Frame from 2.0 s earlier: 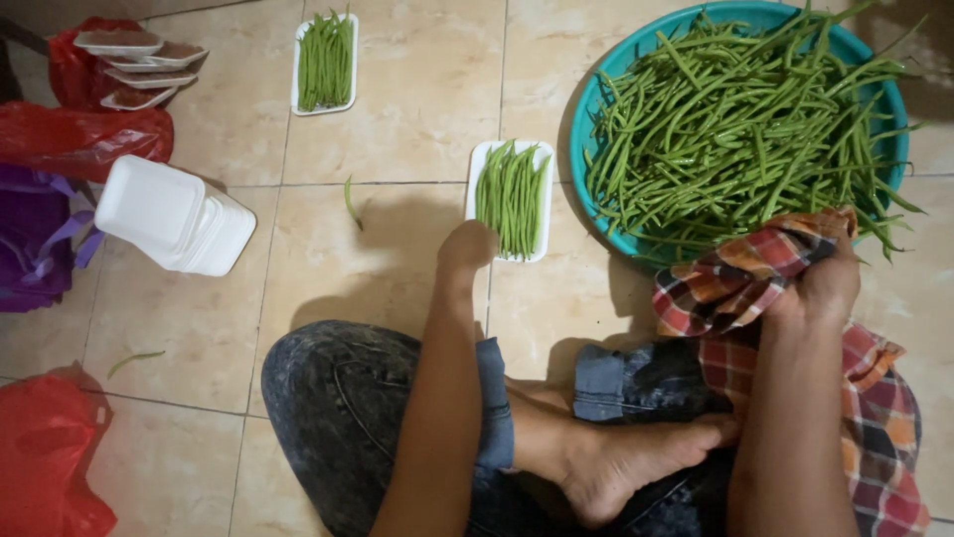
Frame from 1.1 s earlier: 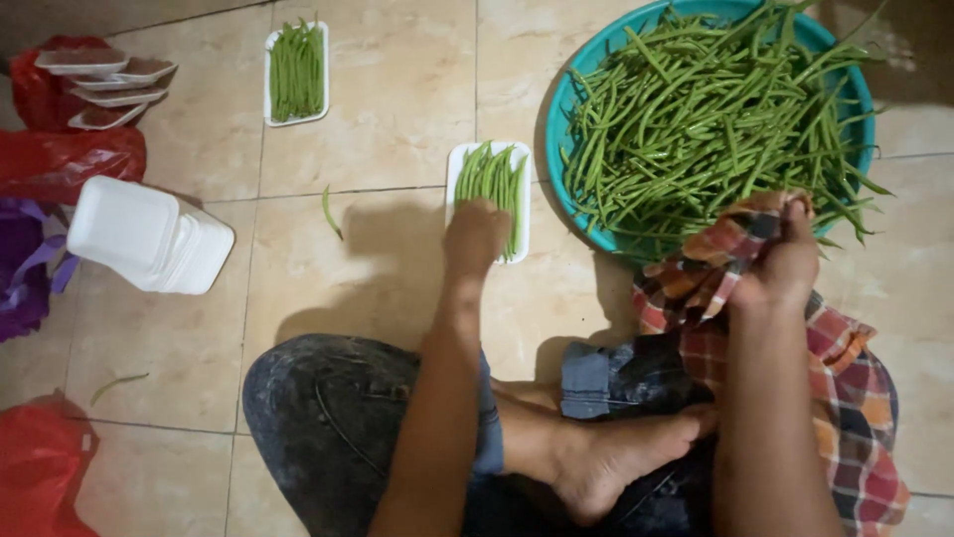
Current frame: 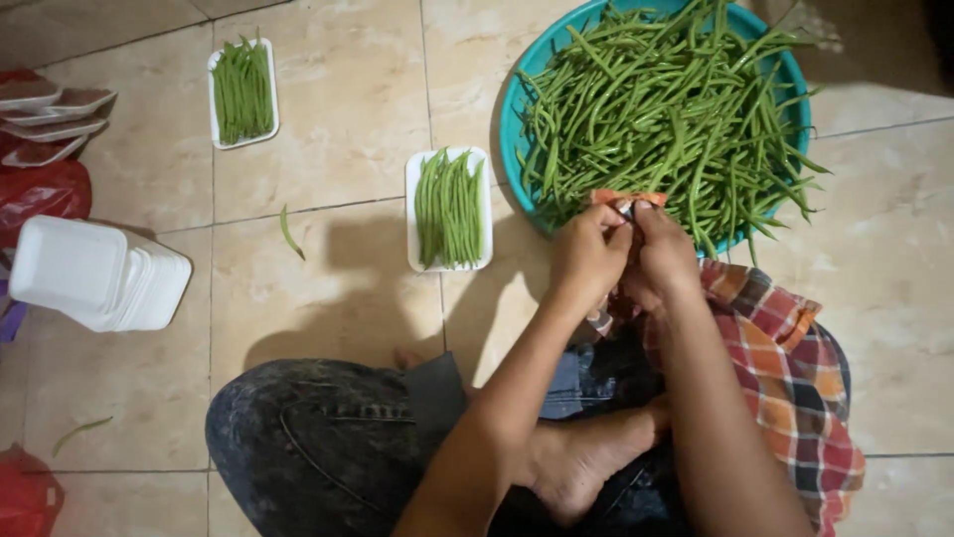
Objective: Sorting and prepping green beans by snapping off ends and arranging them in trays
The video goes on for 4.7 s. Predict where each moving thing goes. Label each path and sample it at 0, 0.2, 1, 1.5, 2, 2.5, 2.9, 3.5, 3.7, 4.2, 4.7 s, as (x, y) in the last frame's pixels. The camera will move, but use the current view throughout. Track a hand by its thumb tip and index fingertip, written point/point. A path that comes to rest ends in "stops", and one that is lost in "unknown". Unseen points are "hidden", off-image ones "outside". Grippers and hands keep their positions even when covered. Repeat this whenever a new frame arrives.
red and orange plaid cloth: (730, 321) (733, 321) (680, 274) (749, 322) (747, 322) (658, 257) (672, 250) (656, 256) (641, 265) (625, 266) (613, 271)
green bean: (628, 212) (638, 223) (657, 283) (643, 210) (650, 214) (671, 238) (636, 192) (667, 249) (654, 253) (639, 176) (576, 128)
left hand: (629, 227)/(625, 223) (633, 240)/(630, 233) (604, 327)/(598, 325) (621, 239)/(629, 242) (634, 239)/(640, 256) (629, 288)/(624, 310) (600, 283)/(597, 301) (635, 241)/(616, 264) (676, 168)/(658, 162) (643, 120)/(650, 126) (548, 40)/(562, 60)
right hand: (647, 207)/(634, 214) (657, 198)/(642, 202) (757, 187)/(734, 195) (666, 187)/(621, 201) (661, 191)/(646, 204) (714, 184)/(690, 185) (755, 181)/(722, 173) (693, 185)/(671, 189) (669, 190)/(651, 202) (648, 196)/(633, 212) (617, 209)/(615, 233)

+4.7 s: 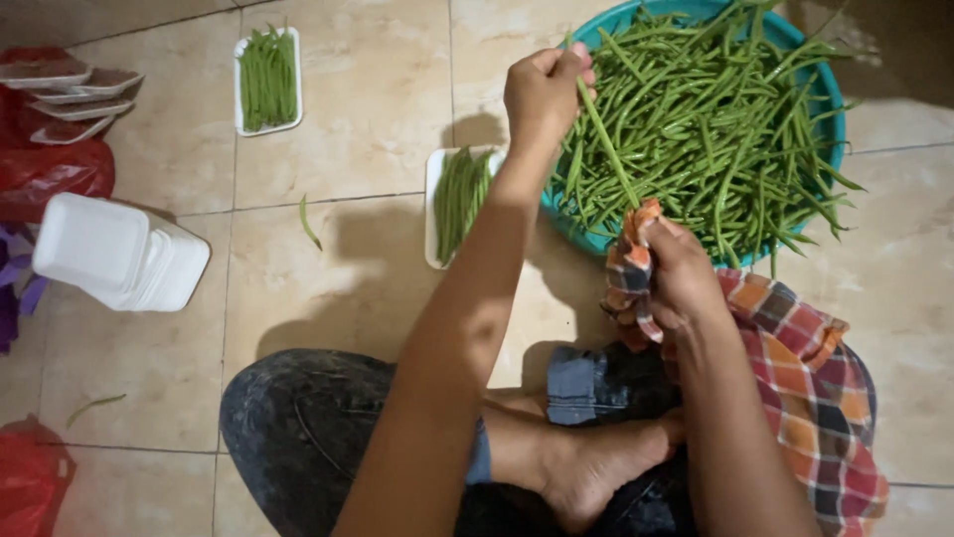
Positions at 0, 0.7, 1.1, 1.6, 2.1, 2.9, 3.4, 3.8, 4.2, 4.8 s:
red and orange plaid cloth: (632, 280) (640, 283) (641, 284) (634, 269) (752, 341) (781, 354) (786, 350) (782, 343) (768, 339) (679, 261)
green bean: (604, 134) (478, 195) (476, 205) hidden hidden hidden hidden hidden hidden hidden
green bean: hidden hidden hidden hidden (660, 203) (702, 284) (693, 217) (678, 187) (654, 226) (710, 231)
left hand: (580, 44)/(593, 65) (480, 151)/(481, 151) (484, 166)/(470, 161) (574, 175)/(561, 174) (639, 228)/(646, 220) (677, 330)/(670, 332) (646, 278)/(657, 280) (645, 229)/(647, 232) (653, 250)/(634, 262) (641, 278)/(645, 296)
right hand: (640, 218)/(637, 242) (651, 224)/(651, 246) (654, 225)/(651, 241) (669, 198)/(657, 224) (659, 207)/(652, 222) (763, 201)/(736, 217) (756, 185)/(710, 170) (713, 179)/(669, 178) (664, 207)/(657, 218) (757, 190)/(728, 193)

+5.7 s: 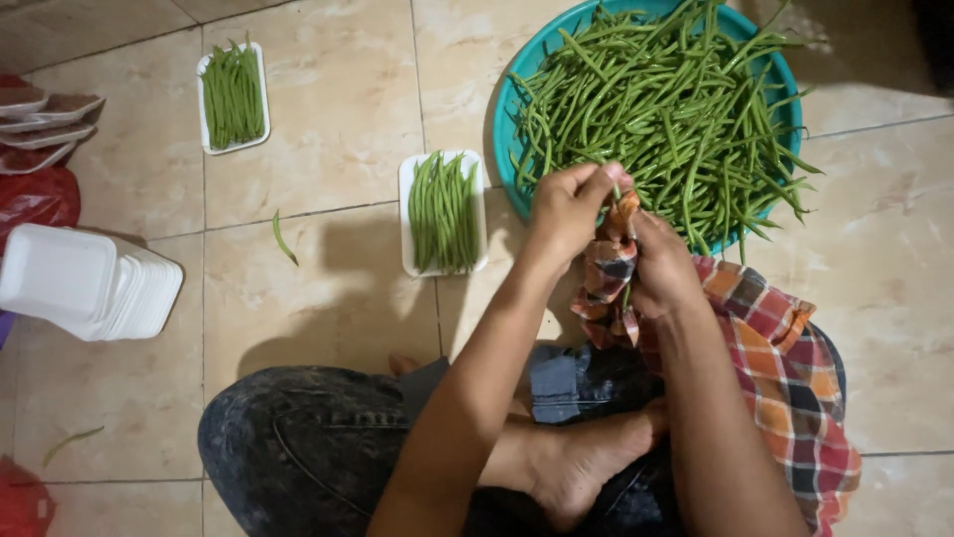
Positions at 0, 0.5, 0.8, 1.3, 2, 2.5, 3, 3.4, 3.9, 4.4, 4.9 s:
red and orange plaid cloth: (608, 276) (603, 286) (607, 284) (609, 283) (610, 282) (613, 269) (726, 329) (736, 332) (772, 348) (745, 333) (738, 329)
green bean: (623, 231) (499, 124) (413, 147) (432, 213) hidden hidden hidden hidden hidden hidden hidden
green bean: hidden hidden hidden hidden hidden (593, 144) (665, 166) (663, 199) (670, 282) (637, 170) (633, 240)
left hand: (620, 165)/(630, 179) (466, 62)/(490, 73) (415, 99)/(417, 118) (421, 184)/(432, 180) (544, 169)/(537, 166) (579, 181)/(579, 171) (623, 227)/(633, 210) (644, 261)/(642, 252) (642, 318)/(643, 310) (613, 215)/(616, 195) (625, 255)/(634, 243)
right hand: (627, 200)/(621, 233) (602, 232)/(606, 257) (616, 222)/(620, 248) (625, 214)/(628, 247) (622, 210)/(616, 231) (660, 201)/(634, 201) (644, 200)/(622, 209) (670, 204)/(656, 211) (730, 189)/(713, 199) (667, 186)/(620, 187) (656, 197)/(640, 203)

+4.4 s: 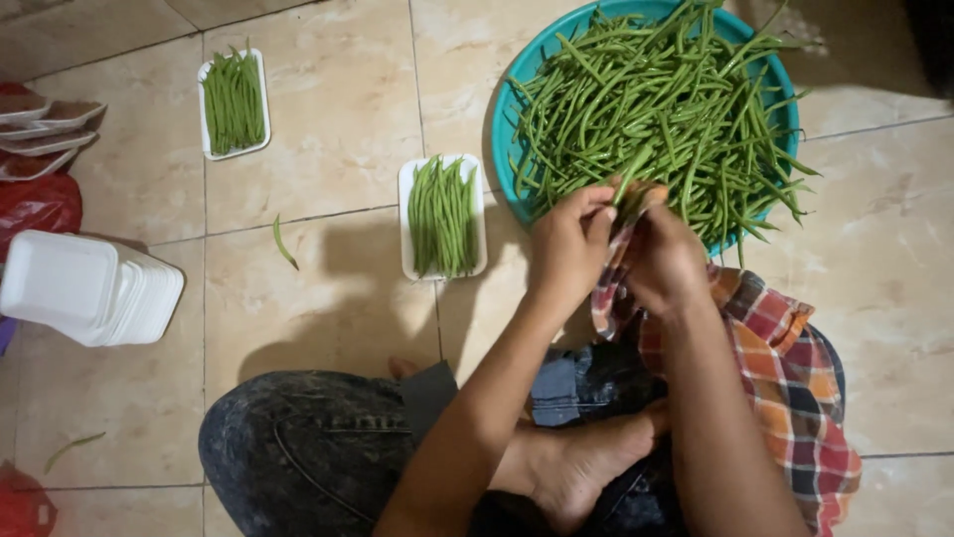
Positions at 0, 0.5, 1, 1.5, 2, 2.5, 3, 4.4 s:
red and orange plaid cloth: (742, 328) (735, 325) (736, 327) (719, 324) (609, 284) (607, 278) (608, 266) (602, 266)
green bean: (634, 169) (631, 237) (621, 223) (592, 192) (463, 205) hidden hidden hidden
left hand: (611, 213)/(614, 193) (623, 252)/(632, 241) (609, 224)/(616, 218) (588, 159)/(589, 152) (480, 174)/(471, 175) (481, 199)/(465, 197) (609, 209)/(604, 202) (508, 167)/(501, 172)
right hand: (663, 183)/(617, 185) (653, 195)/(637, 201) (636, 204)/(625, 207) (593, 219)/(585, 242) (613, 207)/(605, 227) (611, 212)/(591, 232) (644, 188)/(620, 189) (645, 190)/(620, 193)

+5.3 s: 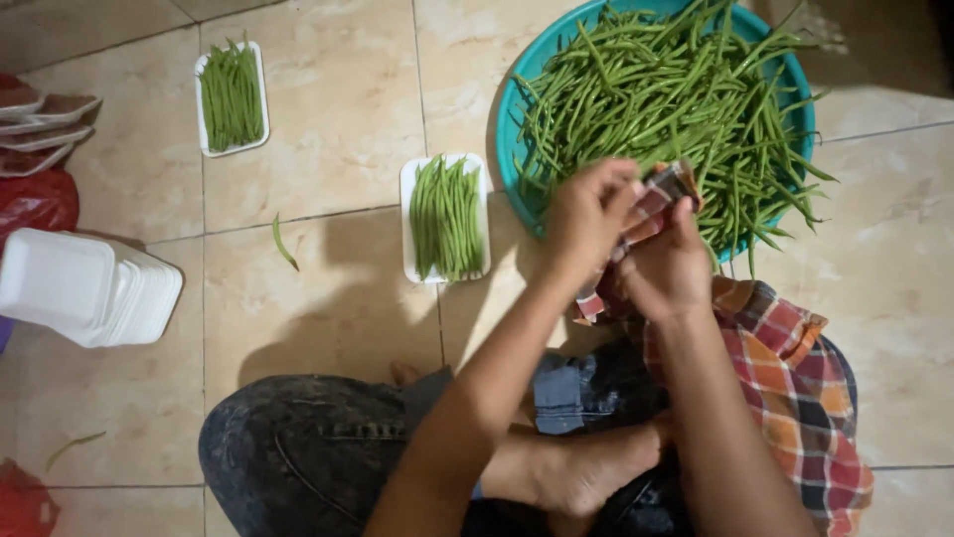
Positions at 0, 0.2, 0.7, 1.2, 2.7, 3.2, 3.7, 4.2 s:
red and orange plaid cloth: (741, 336) (738, 333) (750, 342) (647, 242) (605, 275) (754, 332) stops
green bean: (650, 161) (652, 188) (657, 250) (629, 203) (587, 234) (619, 267) (630, 243) (641, 264)
left hand: (647, 191)/(647, 177) (645, 217)/(649, 208) (642, 287)/(639, 277) (580, 271)/(585, 260) (581, 219)/(577, 218) (618, 251)/(612, 245) (633, 233)/(629, 242) (640, 272)/(629, 282)
right hand: (696, 183)/(645, 182) (657, 198)/(627, 195) (693, 195)/(667, 199) (751, 169)/(699, 154) (627, 225)/(603, 231) (653, 202)/(644, 203) (638, 206)/(629, 206) (686, 190)/(672, 203)

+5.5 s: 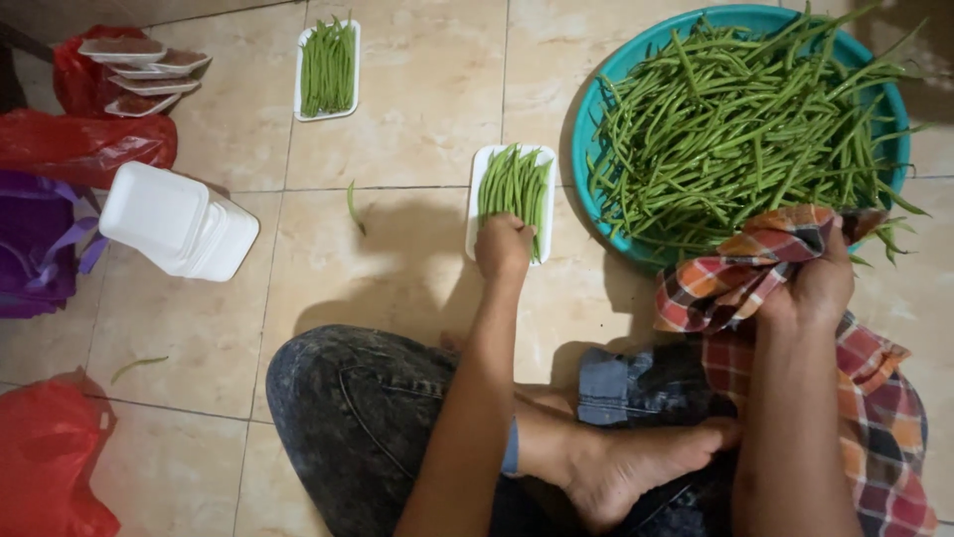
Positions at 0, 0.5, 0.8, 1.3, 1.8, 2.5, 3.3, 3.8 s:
red and orange plaid cloth: (733, 280) (728, 280) (720, 274) (699, 274) (796, 363) (717, 303) (676, 299) (710, 256)
green bean: hidden hidden hidden hidden (777, 188) (726, 292) (701, 311) (713, 173)
left hand: (533, 228)/(527, 233) (562, 222)/(549, 215) (651, 192)/(634, 181) (681, 169)/(670, 168) (718, 254)/(708, 258) (680, 329)/(663, 329) (705, 204)/(742, 169) (692, 225)/(671, 249)
right hand: (838, 216)/(812, 216) (828, 218)/(812, 217) (819, 220)/(786, 196) (787, 213)/(752, 206) (743, 215)/(723, 216) (823, 223)/(808, 235) (711, 226)/(695, 233) (765, 194)/(720, 198)

